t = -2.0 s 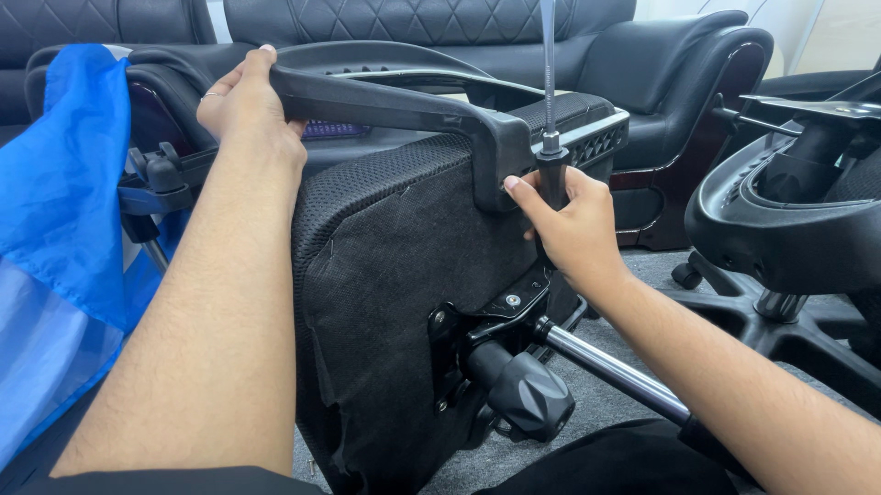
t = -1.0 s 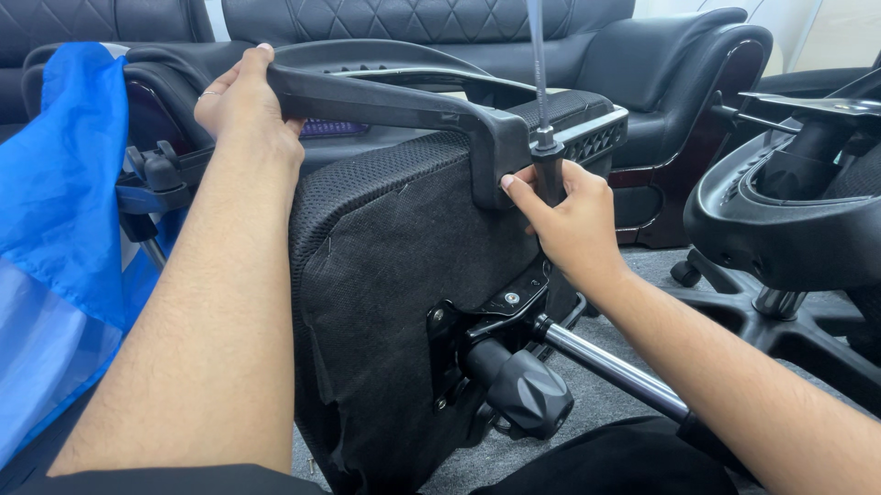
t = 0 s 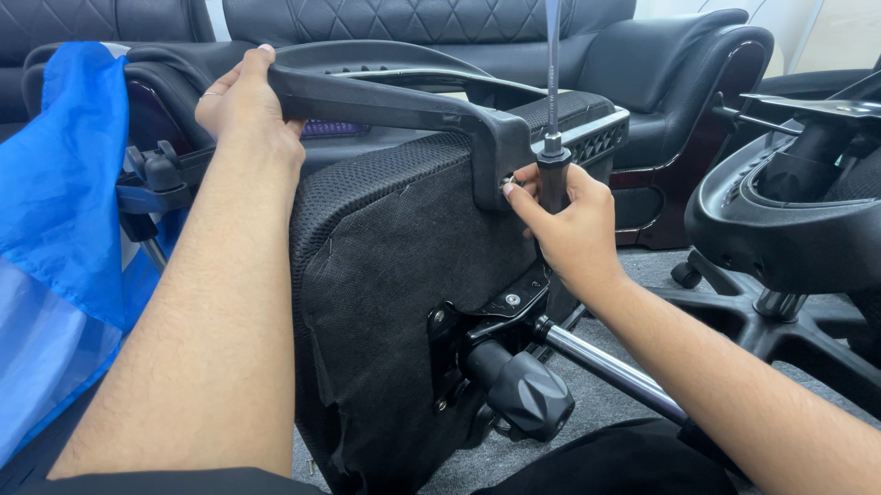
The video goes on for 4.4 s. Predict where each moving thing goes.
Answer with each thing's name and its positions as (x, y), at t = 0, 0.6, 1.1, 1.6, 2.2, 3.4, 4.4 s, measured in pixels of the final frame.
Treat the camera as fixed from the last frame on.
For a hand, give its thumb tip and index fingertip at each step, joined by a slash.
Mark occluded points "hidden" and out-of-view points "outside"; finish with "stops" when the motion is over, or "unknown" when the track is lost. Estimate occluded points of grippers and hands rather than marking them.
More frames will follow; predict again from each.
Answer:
black-handled flathead screwdriver: (553, 157) (552, 160) (554, 157) (573, 149) (547, 175) (547, 175) (610, 200)
black plastic chair armrest: (447, 114) (447, 115) (445, 114) (439, 124) (443, 118) (451, 118) (431, 123)
left hand: (265, 53)/(254, 62) (265, 54)/(255, 63) (264, 55)/(254, 62) (267, 97)/(264, 113) (261, 66)/(264, 73) (513, 175)/(397, 74) (308, 81)/(326, 106)
right hand: (508, 189)/(515, 185) (508, 191)/(517, 187) (507, 188)/(515, 183) (520, 179)/(535, 165) (504, 203)/(526, 178) (500, 202)/(530, 183) (600, 238)/(594, 217)

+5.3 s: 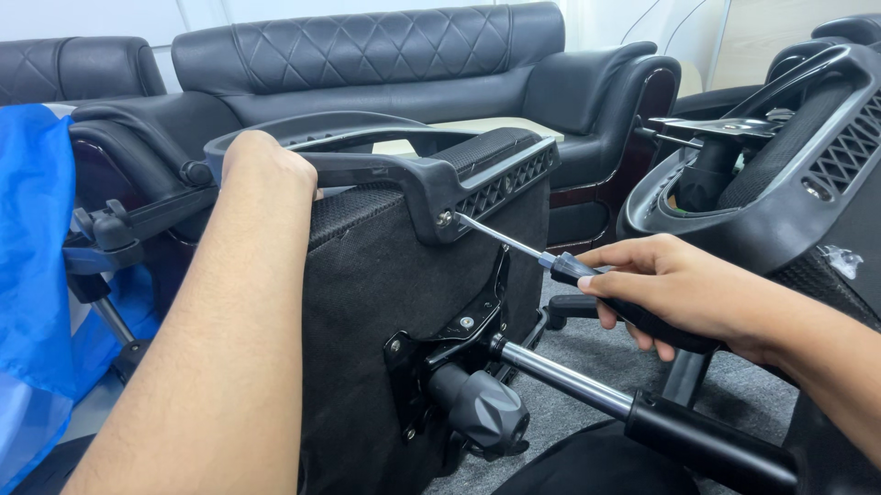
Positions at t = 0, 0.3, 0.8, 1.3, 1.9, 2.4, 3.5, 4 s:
black-handled flathead screwdriver: (564, 268) (561, 266) (561, 248) (559, 254) (568, 235) (564, 257) stops
left hand: (270, 193)/(259, 178) (291, 193)/(277, 182) (286, 209)/(280, 189) (281, 202)/(271, 181) (282, 193)/(269, 177) (286, 198)/(279, 177) (292, 185)/(280, 184) (263, 155)/(279, 150)
right hand: (582, 281)/(572, 267) (575, 283)/(568, 260) (571, 250)/(561, 249) (571, 274)/(589, 280) (587, 247)/(596, 236) (571, 280)/(586, 281) (570, 268)/(582, 251) (569, 270)/(579, 259)

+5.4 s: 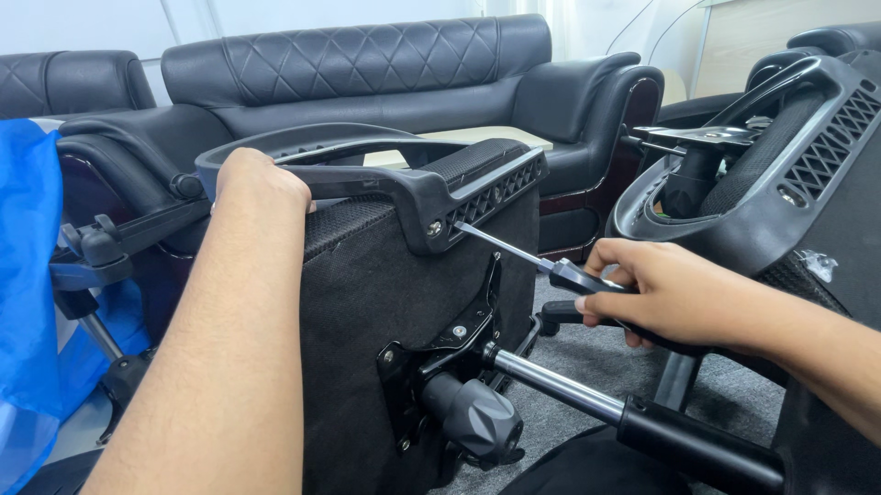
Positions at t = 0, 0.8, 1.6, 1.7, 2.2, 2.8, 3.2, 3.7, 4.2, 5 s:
black-handled flathead screwdriver: (564, 274) (551, 267) (541, 271) (544, 269) (553, 263) (551, 268) (553, 267) (551, 263) stops
right hand: (577, 309)/(586, 290) (557, 285)/(570, 280) (549, 256)/(550, 302) (551, 253)/(546, 302) (551, 274)/(559, 273) (554, 253)/(550, 297) (552, 258)/(563, 293) (549, 285)/(557, 255) (552, 251)/(547, 295) (534, 272)/(558, 306)

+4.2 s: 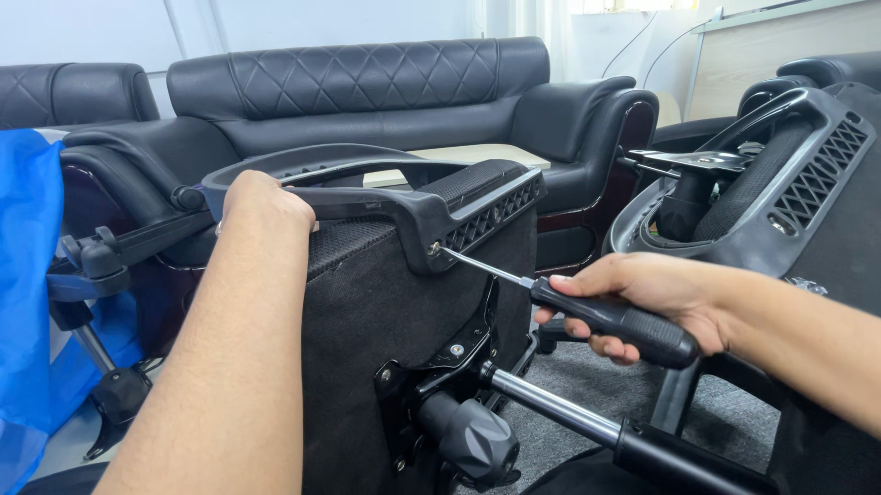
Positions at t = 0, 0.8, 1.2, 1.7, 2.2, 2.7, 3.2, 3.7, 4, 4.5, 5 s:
left hand: (260, 191)/(273, 183) (258, 194)/(267, 184) (265, 187)/(274, 179) (262, 188)/(272, 179) (263, 191)/(272, 179) (263, 195)/(267, 183) (264, 201)/(269, 195) (261, 199)/(268, 187) (260, 198)/(269, 187) (263, 198)/(274, 189) (269, 190)/(253, 201)
right hand: (551, 273)/(545, 317) (532, 294)/(556, 328) (537, 281)/(542, 328) (540, 293)/(559, 320) (543, 300)/(555, 331) (539, 285)/(549, 325) (536, 289)/(569, 311) (539, 285)/(559, 326) (538, 270)/(552, 325) (535, 292)/(555, 322) (537, 269)/(555, 309)

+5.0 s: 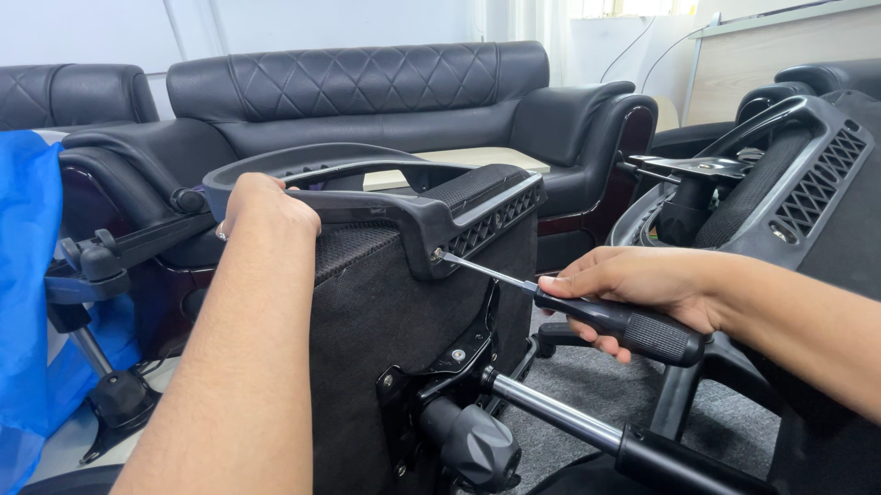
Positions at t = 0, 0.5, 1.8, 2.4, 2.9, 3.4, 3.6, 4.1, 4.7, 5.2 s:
black-handled flathead screwdriver: (548, 293) (549, 290) (543, 308) (560, 312) (558, 286) (554, 289) (546, 292) (550, 289) stops
left hand: (268, 192)/(252, 203) (279, 186)/(234, 215) (278, 186)/(247, 206) (277, 185)/(254, 201) (276, 187)/(258, 200) (275, 187)/(264, 197) (274, 188)/(267, 196) (276, 187)/(276, 194) unknown
right hand: (537, 275)/(554, 315) (537, 274)/(557, 317) (537, 308)/(545, 333) (559, 343)/(558, 291) (596, 339)/(597, 298) (621, 312)/(619, 290) (616, 314)/(612, 294) (622, 305)/(615, 292) (625, 311)/(635, 276) (622, 312)/(644, 282)

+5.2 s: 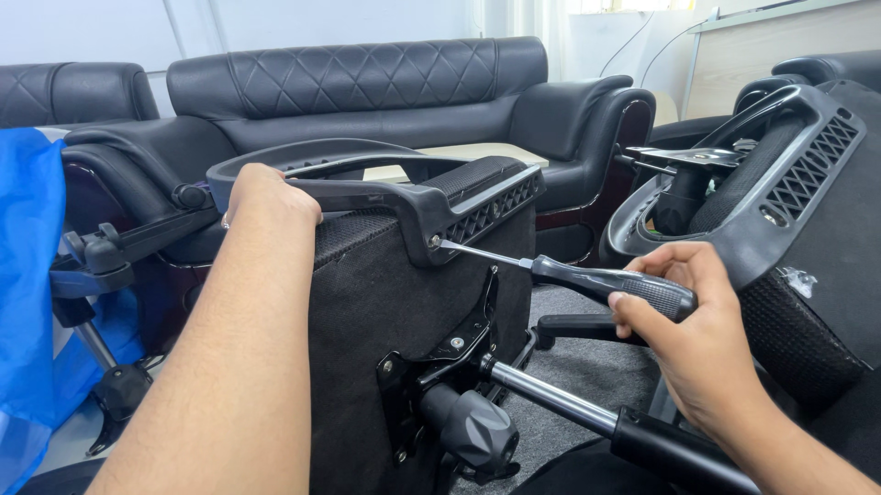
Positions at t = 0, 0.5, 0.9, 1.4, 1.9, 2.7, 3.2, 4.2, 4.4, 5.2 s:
black-handled flathead screwdriver: (544, 268) (541, 263) (539, 258) (562, 259) (546, 261) (544, 259) (545, 260) (547, 264) (543, 258) (539, 265)
right hand: (617, 295)/(639, 265) (626, 282)/(652, 256) (629, 280)/(642, 247) (666, 257)/(662, 252) (641, 270)/(647, 258) (638, 277)/(646, 260) (627, 277)/(625, 255) (627, 277)/(630, 263) (624, 270)/(639, 239) (608, 288)/(614, 261)

